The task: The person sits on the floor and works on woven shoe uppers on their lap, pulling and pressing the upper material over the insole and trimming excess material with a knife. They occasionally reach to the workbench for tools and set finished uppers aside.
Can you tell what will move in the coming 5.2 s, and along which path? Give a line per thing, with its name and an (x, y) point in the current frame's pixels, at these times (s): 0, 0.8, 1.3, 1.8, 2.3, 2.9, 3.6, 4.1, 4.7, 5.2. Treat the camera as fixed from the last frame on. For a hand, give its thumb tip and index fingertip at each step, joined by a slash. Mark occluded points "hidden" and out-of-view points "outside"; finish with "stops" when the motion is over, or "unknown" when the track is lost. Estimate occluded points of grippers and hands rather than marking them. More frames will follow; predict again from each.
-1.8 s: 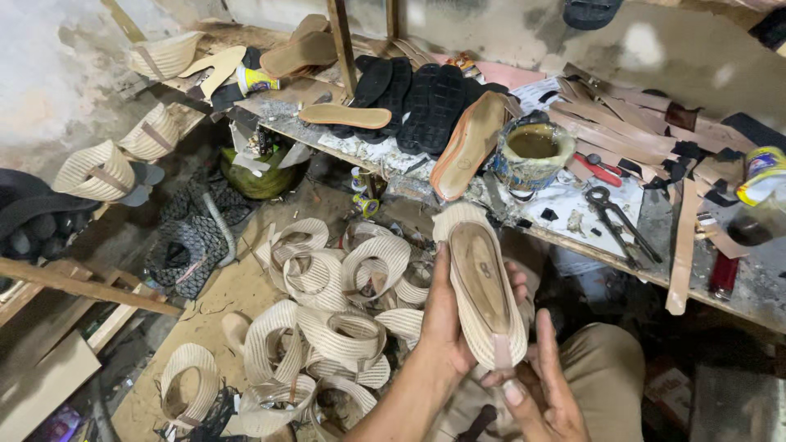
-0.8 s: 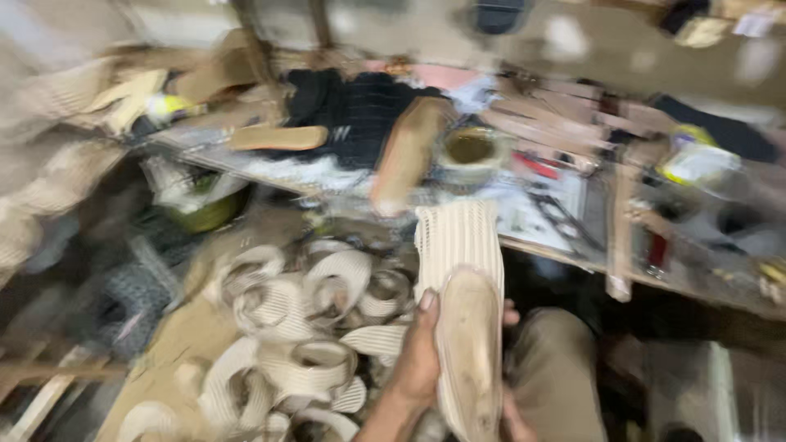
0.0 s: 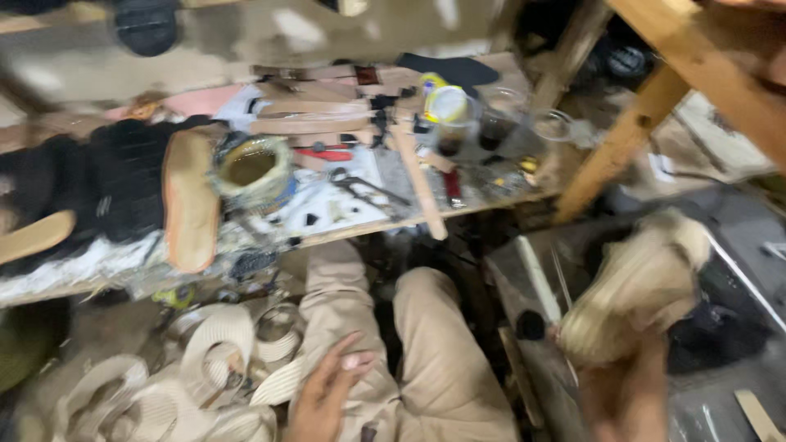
cream woven shoe upper on a last: (632, 289) (294, 371) (295, 388) (290, 367) (284, 371) (264, 380) (290, 378) (293, 370) (278, 362) (284, 379)
black metal pincers: (365, 192) (365, 192) (365, 192) (365, 192) (365, 192) (365, 192) (365, 192) (358, 175) (346, 336) (346, 323)
left hand: (352, 362)/(358, 335) (306, 385)/(270, 345) (275, 377)/(277, 348) (284, 382)/(261, 349) (289, 371)/(261, 331) (298, 370)/(264, 325) (300, 370)/(276, 332) (299, 367)/(281, 344) (301, 362)/(267, 334) (314, 374)/(287, 334)
right hand: (652, 319)/(626, 293) (327, 367)/(312, 340) (310, 353)/(288, 349) (321, 317)/(302, 303) (290, 328)/(269, 326) (297, 339)/(303, 333) (337, 284)/(338, 260) (358, 195)/(365, 186) (343, 351)/(346, 322) (361, 338)/(354, 329)

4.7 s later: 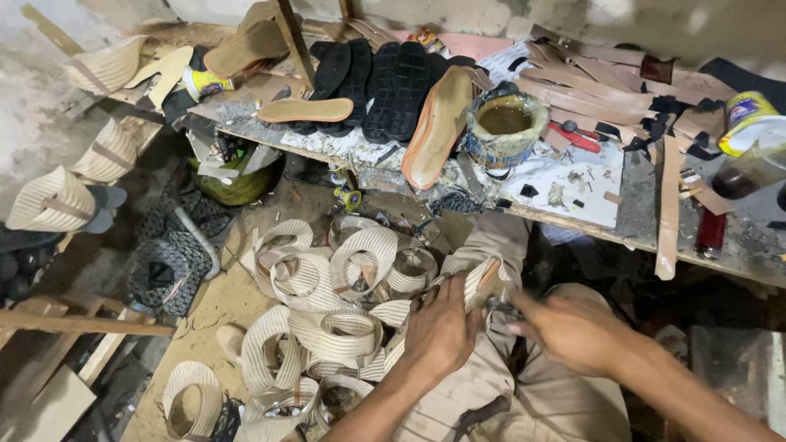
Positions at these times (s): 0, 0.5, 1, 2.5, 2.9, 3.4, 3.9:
cream woven shoe upper on a last: (459, 301) (455, 317) (472, 308) (441, 351) (453, 345) (465, 321) (484, 310)
black metal pincers: (510, 314) (515, 305) (497, 301) (495, 315) (510, 331) (512, 326) (481, 342)
left hand: (479, 313)/(459, 272) (481, 329)/(476, 282) (480, 315)/(475, 265) (472, 298)/(481, 307) (469, 308)/(472, 296) (458, 296)/(462, 277) (467, 343)/(446, 290)
right hand: (519, 328)/(530, 304) (542, 326)/(533, 315) (509, 319)/(500, 297) (519, 329)/(508, 310) (526, 350)/(522, 337) (523, 344)/(515, 326) (514, 360)/(509, 338)

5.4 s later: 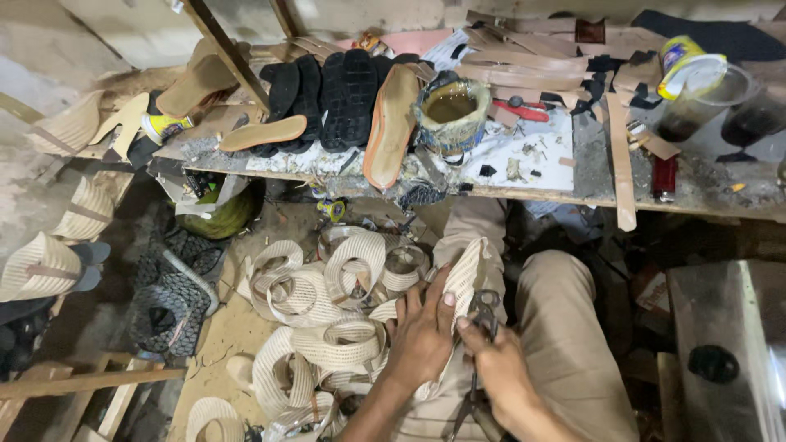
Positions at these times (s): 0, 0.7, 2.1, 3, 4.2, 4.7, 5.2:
cream woven shoe upper on a last: (459, 301) (447, 279) (425, 270) (425, 276) (421, 283) (431, 283) (441, 280)
black metal pincers: (484, 324) (550, 150) (578, 152) stops
left hand: (448, 299)/(443, 267) (447, 312)/(418, 267) (411, 261)/(409, 250) (417, 266)/(409, 254) (428, 293)/(401, 265) (429, 289)/(405, 260) (443, 286)/(407, 252)
right hand: (462, 326)/(462, 332) (544, 176)/(555, 142) (458, 298)/(455, 288) (451, 298)/(451, 290) (468, 318)/(468, 304) (467, 306)/(467, 283) (474, 318)/(476, 277)

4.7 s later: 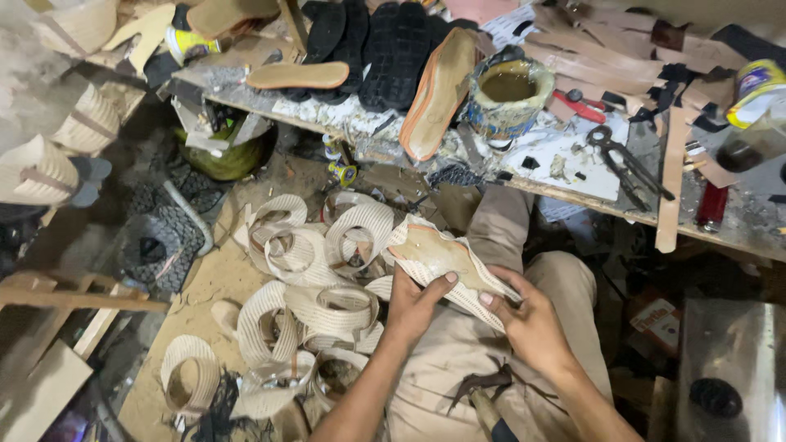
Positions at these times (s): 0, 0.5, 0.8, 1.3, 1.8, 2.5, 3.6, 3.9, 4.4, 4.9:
cream woven shoe upper on a last: (452, 270) (462, 268) (462, 269) (480, 244) (471, 260) (535, 276) (534, 333) (529, 335) (513, 329) (530, 339)
left hand: (451, 276)/(430, 241) (465, 275)/(431, 232) (476, 304)/(435, 247) (451, 224)/(457, 211) (447, 223)/(462, 213) (498, 324)/(496, 283) (522, 364)/(514, 306) (513, 371)/(518, 311) (495, 344)/(505, 300) (502, 347)/(508, 302)
right hand: (485, 300)/(487, 276) (491, 314)/(498, 272) (498, 307)/(499, 272) (475, 302)/(496, 265) (525, 291)/(536, 249) (558, 299)/(564, 263) (536, 363)/(543, 347) (533, 375)/(536, 353) (520, 358)/(517, 339) (540, 372)/(536, 356)

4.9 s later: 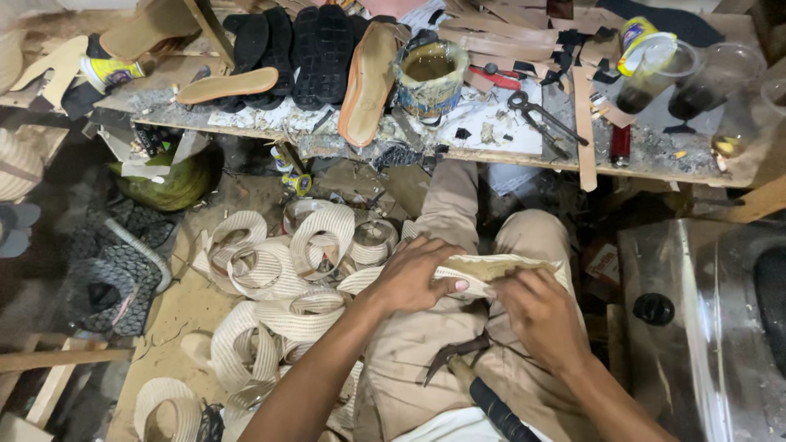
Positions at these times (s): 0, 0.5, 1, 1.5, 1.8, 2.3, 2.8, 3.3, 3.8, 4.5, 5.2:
cream woven shoe upper on a last: (485, 274) (492, 278) (510, 287) (512, 280) (510, 281) (503, 283) (493, 271) (500, 273) (479, 271) (388, 260) (400, 296)
left hand: (463, 288)/(463, 249) (476, 285)/(470, 261) (495, 292)/(497, 267) (507, 318)/(492, 261) (502, 315)/(486, 259) (510, 312)/(483, 264) (496, 299)/(478, 250) (516, 304)/(499, 246) (441, 243)/(462, 232) (336, 233)/(404, 214) (355, 248)/(349, 201)
right hand: (498, 299)/(492, 285) (501, 290)/(505, 272) (540, 287)/(531, 266) (537, 317)/(541, 304) (529, 323)/(528, 294) (541, 312)/(530, 297) (515, 290)/(517, 243) (523, 284)/(515, 256) (500, 350)/(526, 287) (467, 366)/(470, 292) (477, 292)/(463, 266)

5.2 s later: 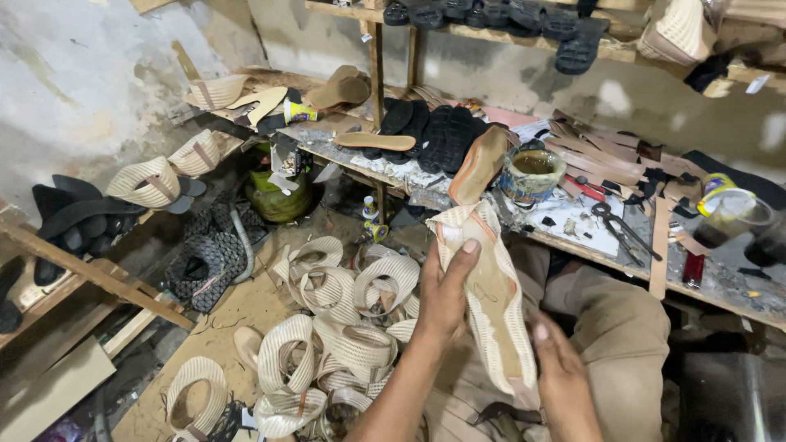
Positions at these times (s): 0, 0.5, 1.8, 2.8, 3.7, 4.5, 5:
cream woven shoe upper on a last: (489, 295) (497, 300) (600, 329) (501, 292) (493, 295) (503, 291) (502, 301)
black metal pincers: (621, 231) (621, 231) (621, 231) (621, 231) (636, 222) (491, 327) (494, 330)
left hand: (471, 247)/(469, 222) (496, 265)/(488, 243) (567, 276)/(586, 244) (499, 314)/(490, 278) (486, 316)/(479, 274) (492, 330)/(482, 284) (489, 313)/(488, 286)
right hand: (539, 328)/(530, 310) (542, 305)/(539, 290) (627, 354)/(582, 336) (515, 300)/(515, 274) (625, 207)/(642, 203) (526, 352)/(516, 331) (529, 348)/(523, 326)

